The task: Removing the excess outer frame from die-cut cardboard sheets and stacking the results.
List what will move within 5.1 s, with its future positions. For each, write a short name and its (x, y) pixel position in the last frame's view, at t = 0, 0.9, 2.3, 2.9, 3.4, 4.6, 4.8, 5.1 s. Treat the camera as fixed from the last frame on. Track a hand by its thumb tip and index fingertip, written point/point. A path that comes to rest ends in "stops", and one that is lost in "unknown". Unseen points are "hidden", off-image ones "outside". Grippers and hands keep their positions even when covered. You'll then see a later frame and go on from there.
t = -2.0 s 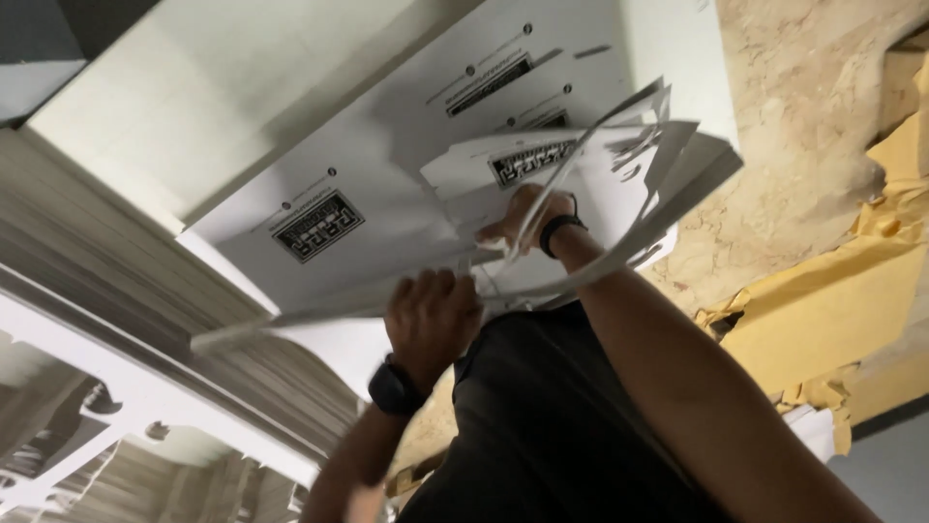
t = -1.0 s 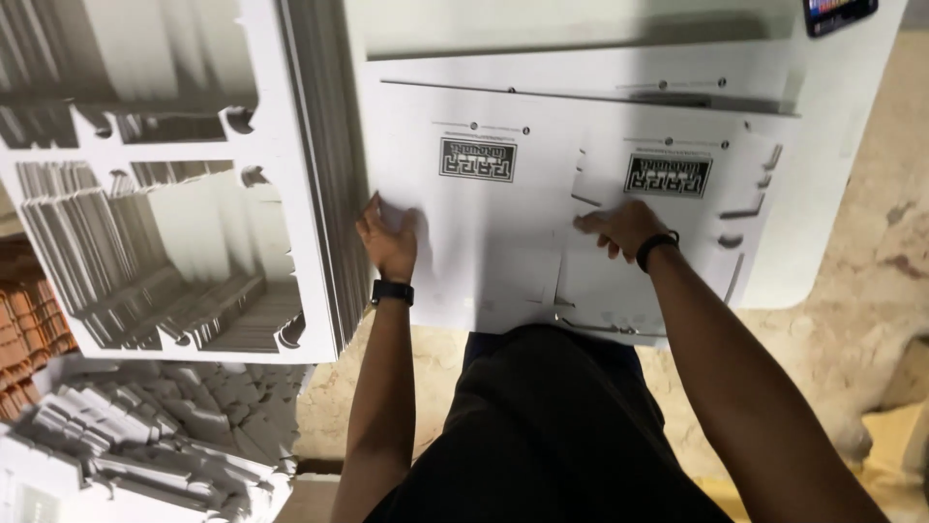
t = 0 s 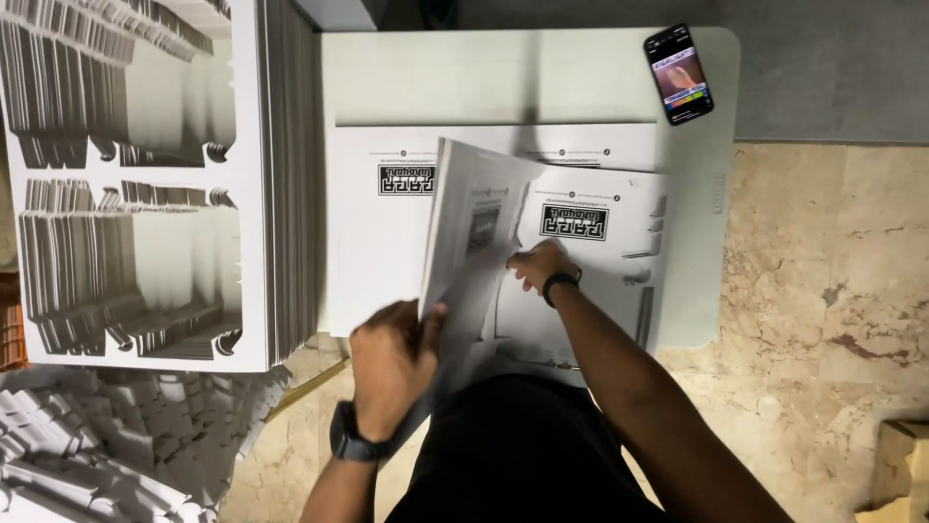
batch of white die-cut cardboard sheets: (501, 269) (558, 301) (493, 268) (502, 282) (498, 279) (511, 284) (514, 285) (523, 289)
bunch of white printed box blanks: (573, 269) (610, 279) (563, 268) (571, 269) (558, 262) (596, 284) stops
left hand: (445, 305)/(428, 332) (510, 354)/(472, 387) (644, 370)/(642, 341) (656, 327)/(644, 315) (637, 321)/(632, 319) (609, 345)/(613, 341) (598, 343)/(602, 339) (600, 342)/(606, 340)
right hand: (507, 263)/(515, 277) (528, 253)/(528, 260) (634, 314)/(639, 311) (647, 320)/(654, 315) (649, 328)/(653, 325) (628, 311)/(633, 313) (643, 309)/(644, 312) (673, 332)/(672, 332)

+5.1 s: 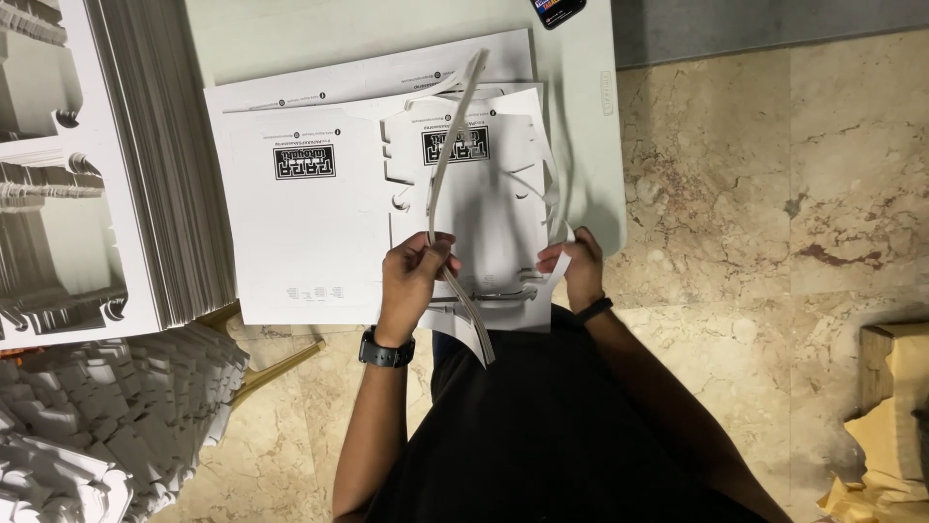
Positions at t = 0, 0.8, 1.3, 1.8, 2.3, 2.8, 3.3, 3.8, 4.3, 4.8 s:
left hand: (446, 244)/(459, 243) (479, 240)/(478, 232) (481, 241)/(481, 236) (468, 255)/(453, 232) (409, 255)/(406, 233) (395, 254)/(389, 234) (370, 264)/(366, 239) (466, 251)/(449, 233) (394, 256)/(396, 246) (409, 253)/(407, 245)
right hand: (565, 242)/(566, 243) (540, 201)/(538, 190) (515, 174)/(522, 157) (563, 184)/(568, 175) (549, 240)/(556, 236) (545, 269)/(551, 253) (540, 267)/(546, 250) (467, 319)/(456, 268) (548, 256)/(564, 243) (542, 264)/(544, 249)

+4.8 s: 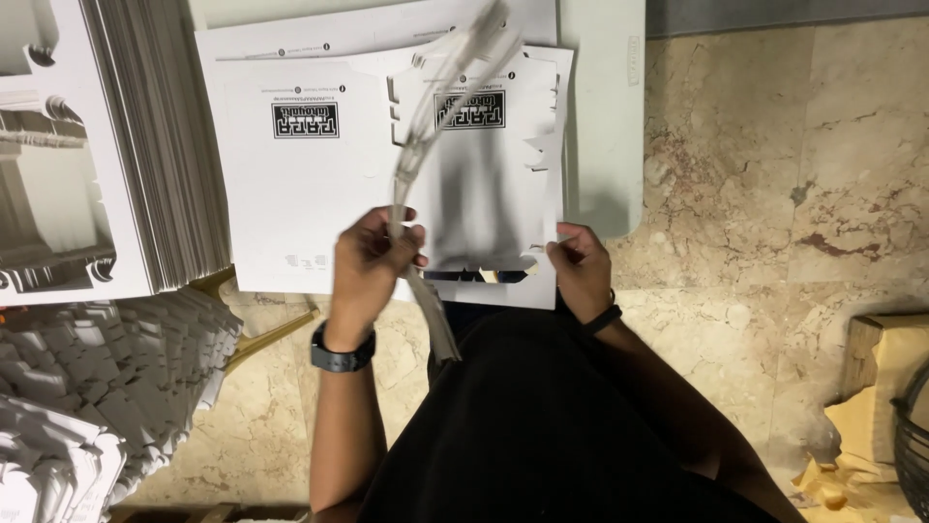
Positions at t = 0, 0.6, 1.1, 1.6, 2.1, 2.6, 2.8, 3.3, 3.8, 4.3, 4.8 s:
batch of white die-cut cardboard sheets: (389, 174) (393, 183) (394, 183) (386, 178) (382, 178) (401, 164) (410, 160) (404, 171) (404, 171) (404, 171) (429, 144)
bunch of white printed box blanks: (473, 166) (473, 166) (473, 166) (476, 167) (477, 168) (791, 164) (844, 232) (395, 223) outside outside outside
left hand: (423, 228)/(419, 219) (490, 225)/(481, 238) (519, 236)/(503, 235) (363, 230)/(373, 216) (374, 234)/(379, 232) (551, 180)/(543, 189) (601, 181)/(538, 147) (305, 298)/(314, 253) outside outside (234, 341)/(231, 330)
right hand: (553, 245)/(555, 230) (525, 207)/(514, 204) (560, 19)/(547, 19) (545, 243)/(587, 234) (529, 209)/(531, 214) (794, 268)/(818, 258) (852, 307)/(844, 332) (593, 251)/(594, 247) (332, 228)/(335, 199) (298, 283)/(307, 263) (523, 219)/(529, 200)

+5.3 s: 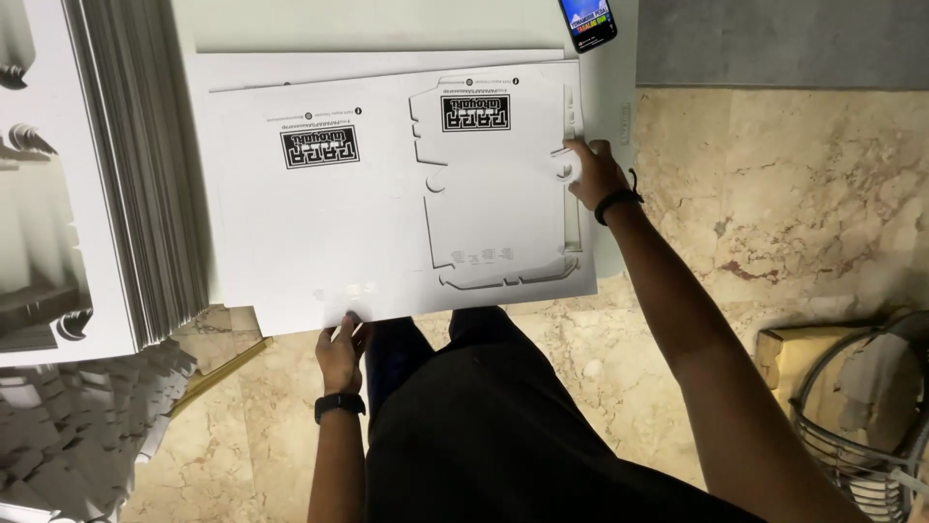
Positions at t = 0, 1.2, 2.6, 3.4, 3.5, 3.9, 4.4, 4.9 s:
left hand: (348, 314)/(340, 320) (333, 300)/(330, 315) (320, 298)/(322, 314) (307, 308)/(303, 321) (318, 303)/(300, 320) (264, 306)/(258, 323) (278, 296)/(265, 314) (273, 293)/(263, 310)
right hand: (572, 187)/(566, 145) (427, 237)/(410, 205) (326, 298)/(286, 230) (266, 303)/(269, 219) stops

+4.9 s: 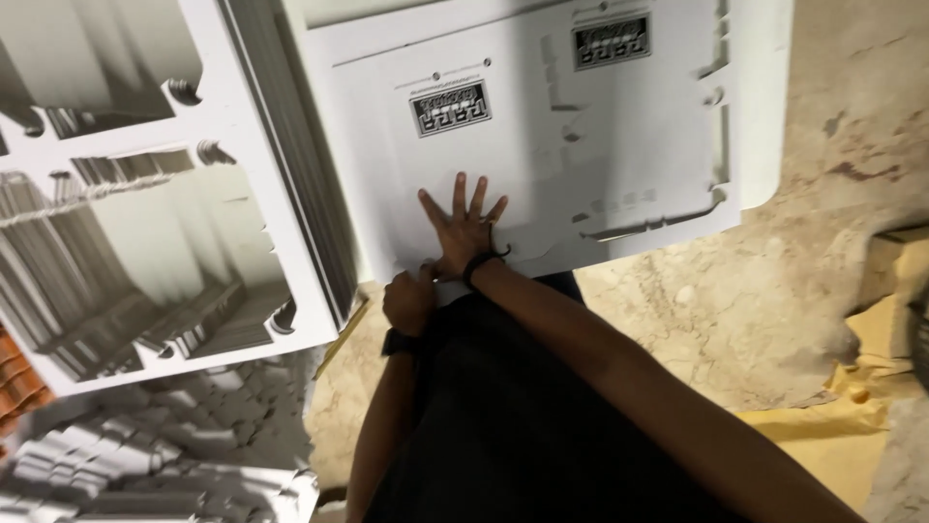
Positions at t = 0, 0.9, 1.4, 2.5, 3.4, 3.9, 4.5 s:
batch of white die-cut cardboard sheets: (549, 157) (552, 154) (552, 145) (541, 149) (553, 145) (548, 149) (577, 138)
left hand: (428, 265)/(414, 281) (416, 239)/(399, 246) (414, 236)/(405, 259) (551, 240)/(546, 175) (556, 242)/(562, 146) (545, 235)/(566, 148) (560, 245)/(561, 149)
right hand: (425, 271)/(423, 191) (420, 256)/(435, 177) (424, 243)/(438, 171) (598, 256)/(571, 254) (595, 235)/(564, 247) (578, 247)/(559, 256) (596, 230)/(589, 268)

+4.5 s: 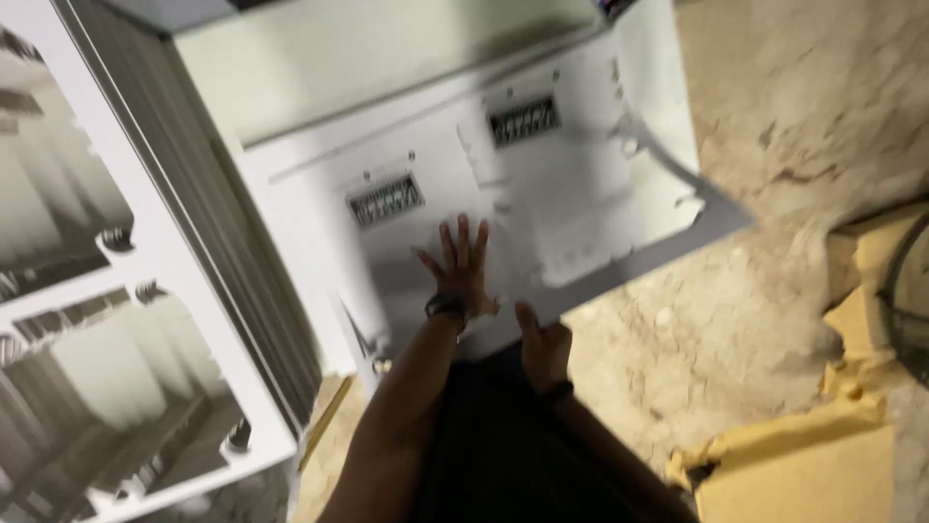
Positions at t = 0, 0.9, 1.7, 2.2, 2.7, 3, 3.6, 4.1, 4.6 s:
batch of white die-cut cardboard sheets: (493, 211) (486, 219) (486, 209) (472, 204) (475, 206) (483, 202) (489, 205) stops
left hand: (499, 308)/(483, 221) (326, 255)/(305, 244) (321, 209)/(318, 217) (326, 188)/(309, 206) (319, 215)/(304, 222) (335, 263)/(321, 235) (346, 261)/(338, 261) (342, 264)/(330, 267) (361, 276)/(335, 271)
right hand: (522, 297)/(525, 331) (531, 325)/(540, 350) (341, 230)/(365, 240) (322, 190)/(348, 228) (331, 193)/(353, 231) (348, 254)/(370, 270) (332, 259)/(361, 271) (338, 257)/(370, 274) (357, 279)/(383, 281)

